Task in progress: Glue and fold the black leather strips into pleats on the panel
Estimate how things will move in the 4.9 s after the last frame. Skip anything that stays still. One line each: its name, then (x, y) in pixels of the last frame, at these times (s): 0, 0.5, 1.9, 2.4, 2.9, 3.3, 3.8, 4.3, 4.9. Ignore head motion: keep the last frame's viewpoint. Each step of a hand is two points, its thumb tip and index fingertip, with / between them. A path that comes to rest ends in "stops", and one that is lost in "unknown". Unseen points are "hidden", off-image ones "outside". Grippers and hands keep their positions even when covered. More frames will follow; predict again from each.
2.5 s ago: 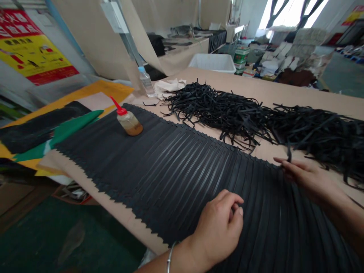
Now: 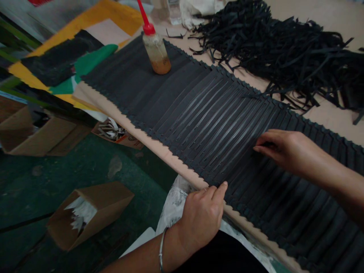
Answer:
thin black leather strip: (256, 149) (251, 146) (245, 139) hidden hidden hidden hidden hidden hidden
thin black leather strip: hidden hidden (261, 96) (321, 133) (297, 216) (257, 208) (239, 171) (237, 166) (251, 139)
right hand: (256, 149)/(257, 150) (264, 131)/(265, 133) (274, 92)/(270, 91) (345, 137)/(349, 139) (303, 222)/(306, 229) (244, 212)/(243, 219) (229, 172)/(230, 174) (227, 169)/(230, 170) (266, 123)/(270, 125)

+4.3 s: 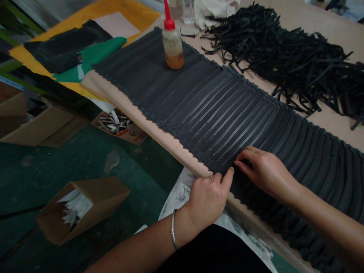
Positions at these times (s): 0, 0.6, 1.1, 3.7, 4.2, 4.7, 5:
thin black leather strip: (246, 161) (260, 136) (258, 134) hidden hidden hidden hidden
thin black leather strip: hidden hidden hidden (307, 169) (280, 149) (279, 145) (287, 151)
left hand: (222, 186)/(232, 169) (219, 183)/(229, 170) (219, 183)/(231, 169) (267, 218)/(269, 223) (223, 190)/(223, 200) (215, 186)/(224, 175) (213, 183)/(223, 169)
right hand: (236, 163)/(238, 165) (275, 122)/(277, 124) (266, 123)/(268, 125) (270, 219)/(258, 202) (235, 166)/(236, 170) (233, 159)/(233, 161) (233, 158)/(233, 160)

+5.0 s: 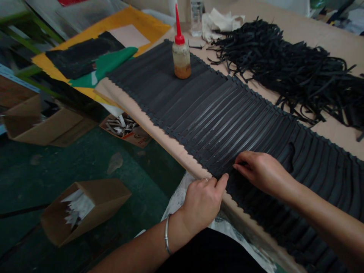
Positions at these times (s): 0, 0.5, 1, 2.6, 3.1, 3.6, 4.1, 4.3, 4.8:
thin black leather strip: (291, 162) (259, 138) (255, 138) hidden hidden hidden hidden hidden hidden
thin black leather strip: hidden hidden hidden (305, 113) (322, 176) (318, 181) (282, 168) (281, 166) (244, 157)
right hand: (237, 165)/(237, 167) (276, 127)/(276, 128) (269, 125)/(269, 126) (317, 111)/(311, 114) (303, 222)/(294, 222) (258, 201)/(255, 204) (234, 164)/(233, 167) (233, 162)/(233, 165) (236, 160)/(236, 163)

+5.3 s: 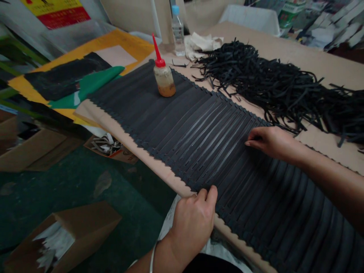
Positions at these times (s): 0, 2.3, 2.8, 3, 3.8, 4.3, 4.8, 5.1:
thin black leather strip: hidden (276, 169) (263, 219) (247, 214) (223, 178) (223, 173) (233, 152) (233, 147)
left hand: (205, 203)/(214, 190) (241, 215)/(253, 205) (246, 236)/(248, 245) (232, 227)/(234, 237) (200, 202)/(204, 206) (202, 205)/(209, 186) stops
right hand: (247, 143)/(251, 144) (287, 175)/(287, 180) (270, 230)/(260, 221) (236, 225)/(235, 227) (215, 180)/(217, 184) (216, 177)/(218, 180) (246, 141)/(246, 142) (243, 137)/(245, 138)

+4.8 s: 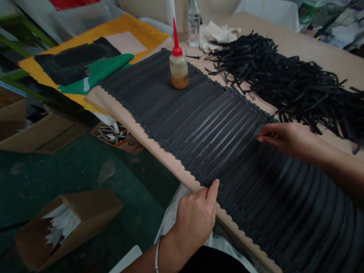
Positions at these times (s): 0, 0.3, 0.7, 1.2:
thin black leather strip: (246, 150) (246, 145) (246, 144) (244, 142)
right hand: (259, 140)/(259, 141) (256, 135)/(257, 137) (259, 131)/(260, 132) (265, 122)/(266, 123)

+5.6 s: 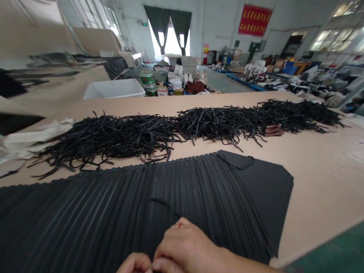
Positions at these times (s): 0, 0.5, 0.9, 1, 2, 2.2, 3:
thin black leather strip: (169, 208) (206, 218) (211, 228) (206, 234) outside outside (100, 224)
right hand: (154, 272)/(158, 267) outside outside outside outside outside (114, 197)/(121, 193)

